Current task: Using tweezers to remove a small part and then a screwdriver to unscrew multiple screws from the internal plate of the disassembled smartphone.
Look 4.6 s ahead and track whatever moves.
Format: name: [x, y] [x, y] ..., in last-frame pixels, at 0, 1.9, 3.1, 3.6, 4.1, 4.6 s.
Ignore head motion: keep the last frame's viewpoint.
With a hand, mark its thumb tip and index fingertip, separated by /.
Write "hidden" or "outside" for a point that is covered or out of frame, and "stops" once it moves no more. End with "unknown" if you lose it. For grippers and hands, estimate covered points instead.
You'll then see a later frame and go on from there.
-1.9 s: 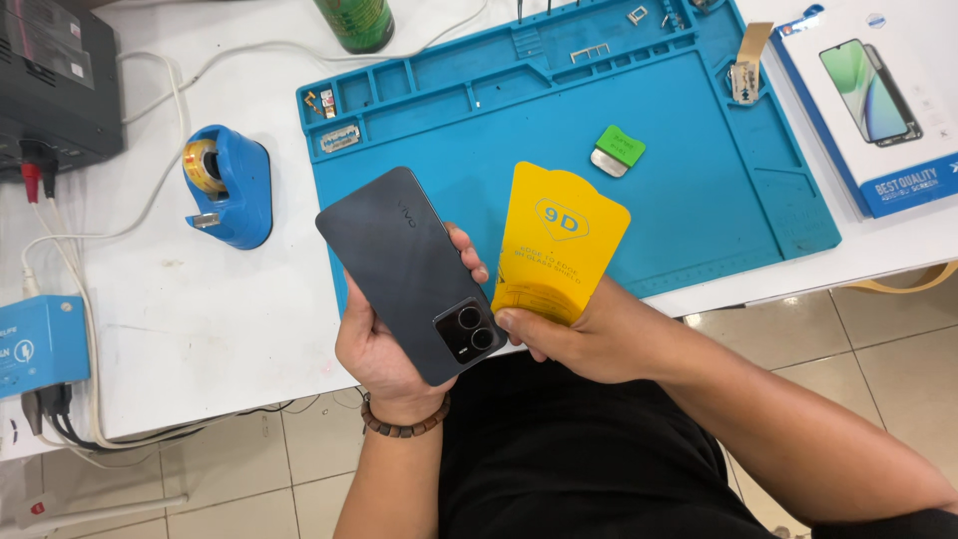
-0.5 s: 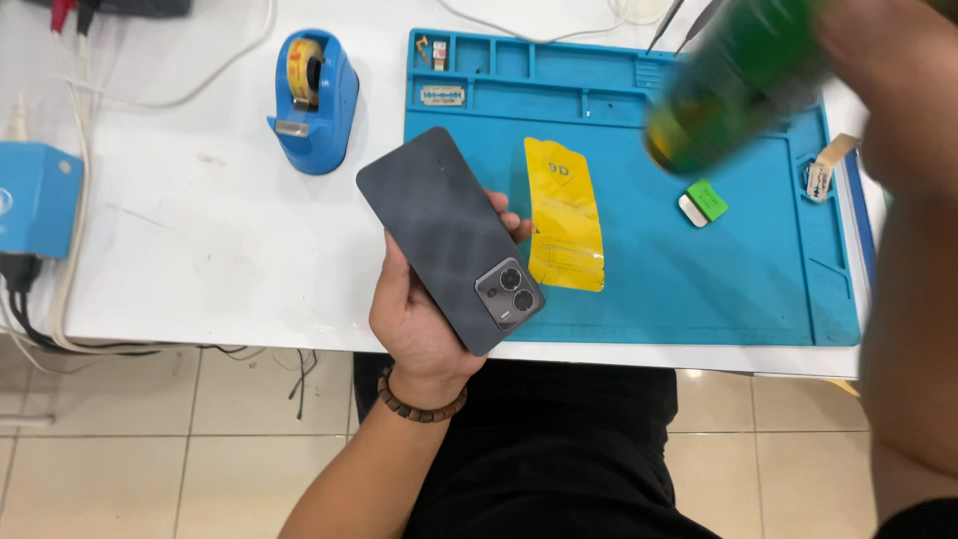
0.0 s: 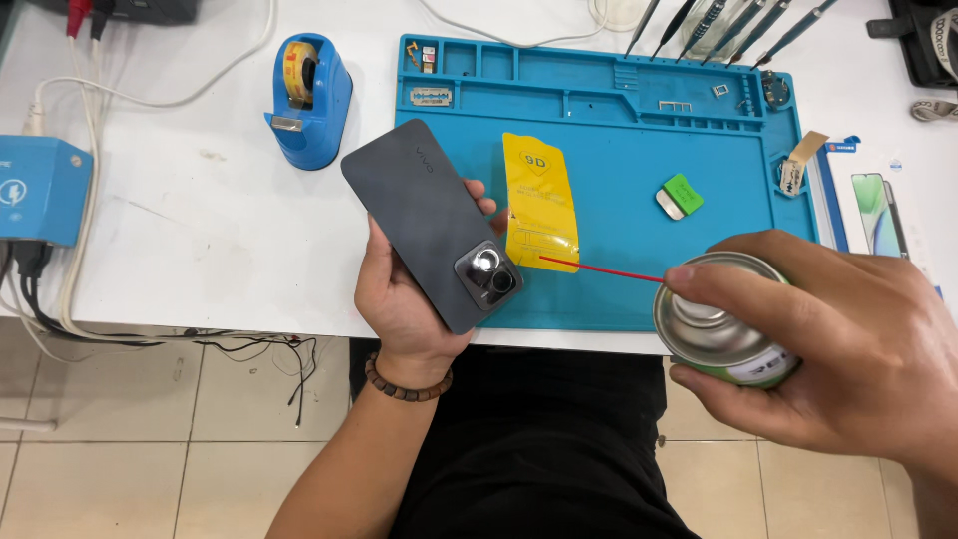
dark grey smartphone body: [431, 226] [435, 228] [536, 310] [542, 315] [540, 297] [541, 299]
dark phone back cover: [431, 226] [435, 228] [536, 310] [542, 315] [540, 297] [541, 299]
yellow 9D plastic sheet: [540, 202] [540, 202] [653, 308] [665, 325] [654, 326] [656, 324]
green spray can: [729, 322] outside [665, 14] stops
left hand: [377, 222]/[445, 175] [382, 224]/[447, 178] [481, 307]/[560, 270] [489, 312]/[566, 275] [484, 292]/[574, 264] [491, 297]/[570, 258]
right hand: [681, 369]/[690, 287] outside [605, 367]/[589, 355] [613, 373]/[598, 363] [620, 367]/[604, 358] [615, 370]/[597, 372]

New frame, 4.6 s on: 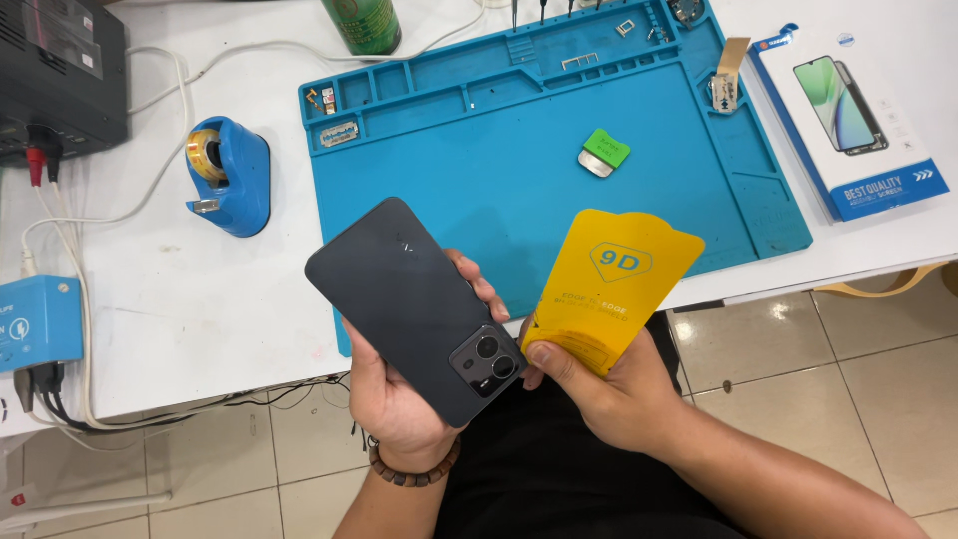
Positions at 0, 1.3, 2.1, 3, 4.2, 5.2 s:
dark grey smartphone body: [415, 311] [419, 297] [423, 311] [425, 309] [432, 321] [462, 330]
dark phone back cover: [415, 311] [419, 297] [423, 311] [425, 309] [432, 321] [462, 330]
yellow 9D plastic sheet: [611, 287] [565, 314] [572, 332] [558, 294] [619, 299] [618, 243]
left hand: [357, 325]/[438, 264] [358, 304]/[449, 257] [358, 318]/[454, 271] [369, 321]/[456, 271] [373, 335]/[464, 287] [405, 327]/[494, 289]
right hand: [536, 354]/[526, 359] [528, 345]/[510, 317] [532, 351]/[525, 361] [534, 354]/[511, 327] [543, 369]/[539, 383] [535, 323]/[514, 297]

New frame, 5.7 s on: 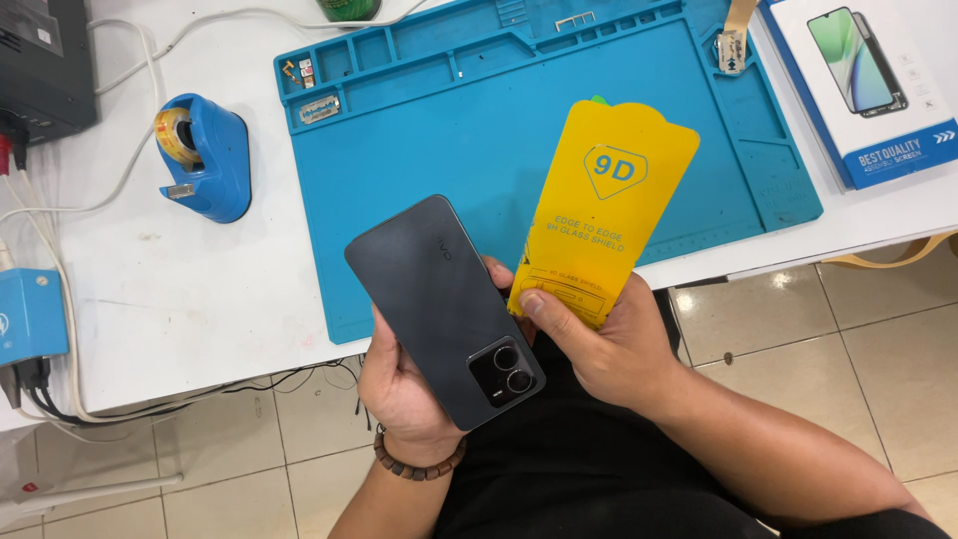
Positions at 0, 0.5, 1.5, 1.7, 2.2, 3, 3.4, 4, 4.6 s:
dark grey smartphone body: [445, 313] [440, 312] [438, 315] [441, 317] [450, 319] [433, 312] [424, 309] [417, 309] [374, 299]
dark phone back cover: [445, 313] [440, 311] [439, 315] [442, 317] [451, 319] [433, 313] [423, 310] [416, 310] [373, 299]
yellow 9D plastic sheet: [602, 213] [588, 210] [587, 203] [588, 202] [588, 192] [557, 204] [584, 238] [585, 270] [562, 331]
left hand: [380, 305]/[473, 265] [376, 310]/[468, 259] [374, 312]/[463, 260] [375, 312]/[483, 275] [384, 309]/[480, 272] [373, 305]/[455, 257] [363, 303]/[456, 257] [351, 304]/[440, 250] [300, 297]/[375, 224]
right hand: [530, 306]/[514, 291] [525, 304]/[507, 287] [516, 296]/[492, 279] [517, 288]/[502, 306] [516, 280]/[498, 285] [506, 305]/[506, 318] [517, 334]/[510, 343] [518, 347]/[526, 375] [502, 398]/[505, 419]

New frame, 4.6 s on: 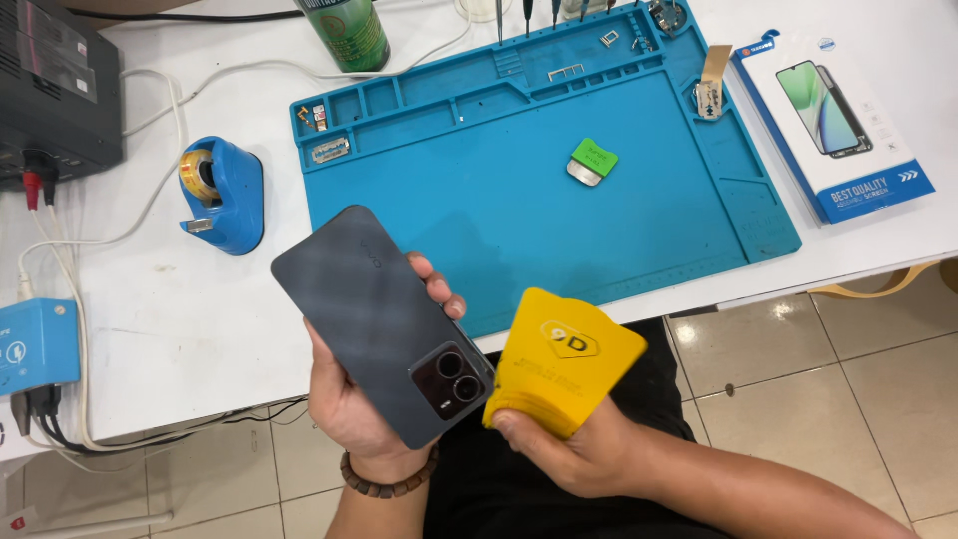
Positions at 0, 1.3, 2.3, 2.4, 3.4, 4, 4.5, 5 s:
dark grey smartphone body: [383, 326] [237, 394] [276, 365] [282, 364] [347, 365] [343, 369] [343, 381] [357, 385]
dark phone back cover: [383, 326] [274, 340] [383, 223] [405, 214] [481, 234] stops
yellow 9D plastic sheet: [560, 359] [335, 230] stops
left hand: [316, 325]/[386, 258] [227, 376]/[239, 327] [220, 393]/[261, 309] [221, 391]/[268, 307] [298, 404]/[335, 312] [287, 419]/[328, 314] [281, 436]/[330, 325] [303, 446]/[353, 329]
right hand: [502, 424]/[505, 445] [336, 429]/[323, 370] [454, 292]/[449, 287] [474, 272]/[466, 269] [463, 390]/[449, 377] [466, 366]/[464, 371] [499, 374]/[496, 379] [481, 379]/[481, 382]

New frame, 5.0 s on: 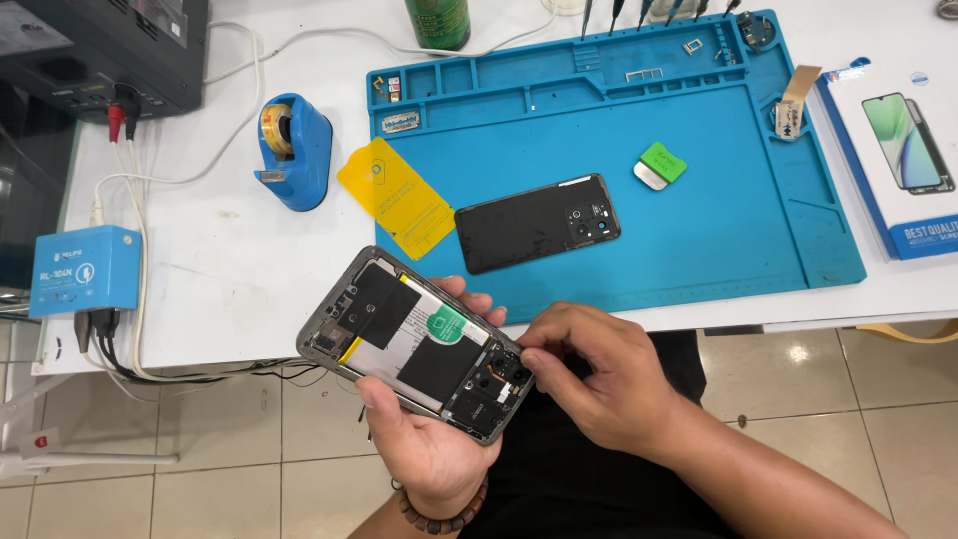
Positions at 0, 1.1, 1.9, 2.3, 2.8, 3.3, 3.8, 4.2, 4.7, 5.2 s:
dark grey smartphone body: [416, 344] [521, 350] [359, 332] [365, 327] [365, 334] stops
dark phone back cover: [537, 223] [537, 223] [535, 229] [542, 228] [546, 80] [532, 80] stops
yellow 9D plastic sheet: [397, 198] [397, 198] [397, 198] [397, 198] [397, 198] [397, 198] [397, 198] [384, 202] [406, 212] [362, 25]
left hand: [365, 393]/[414, 292] [357, 311]/[518, 264] [260, 358]/[333, 271] [275, 345]/[343, 271] [283, 356]/[343, 281] [286, 357]/[340, 285] [279, 360]/[335, 286] [285, 362]/[335, 290] stops
right hand: [530, 358]/[529, 361] [561, 264]/[545, 256] [562, 269]/[526, 171] [540, 220]/[553, 217] [548, 104]/[570, 111] [584, 70]/[541, 121] [365, 251]/[351, 128] [380, 239]/[351, 120] [387, 227]/[316, 145] outside

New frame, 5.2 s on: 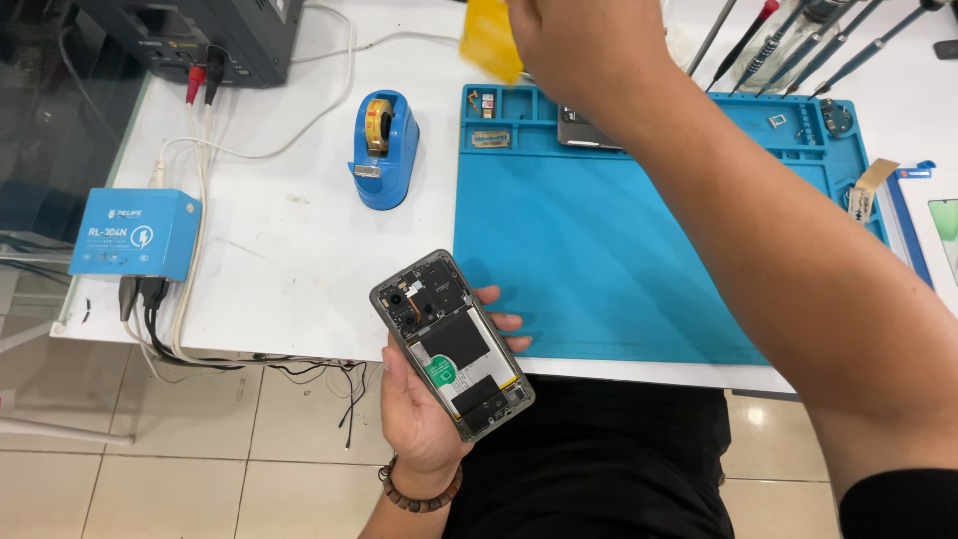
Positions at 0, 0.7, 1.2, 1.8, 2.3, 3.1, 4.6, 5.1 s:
dark grey smartphone body: [452, 344] [449, 329] [666, 276] [642, 298] stops
yellow 9D plastic sheet: [491, 36] [420, 80] [420, 80] [420, 80] [420, 80] [420, 80] hidden hidden
green-handled metal pry tool: [746, 226] [746, 226] [746, 226] [746, 226] [744, 234] [910, 138] stops
white paper sheet: hidden hidden hidden hidden hidden hidden [921, 448] [935, 513]
left hand: [394, 358]/[445, 290] [432, 357]/[443, 278] [671, 307]/[664, 223] [617, 338]/[613, 250] [633, 330]/[617, 243] [623, 318]/[608, 247] unknown
right hand: outside/[521, 2] [728, 269]/[735, 227] [711, 369]/[763, 264] [718, 358]/[726, 263] [751, 262]/[748, 214] outside outside outside

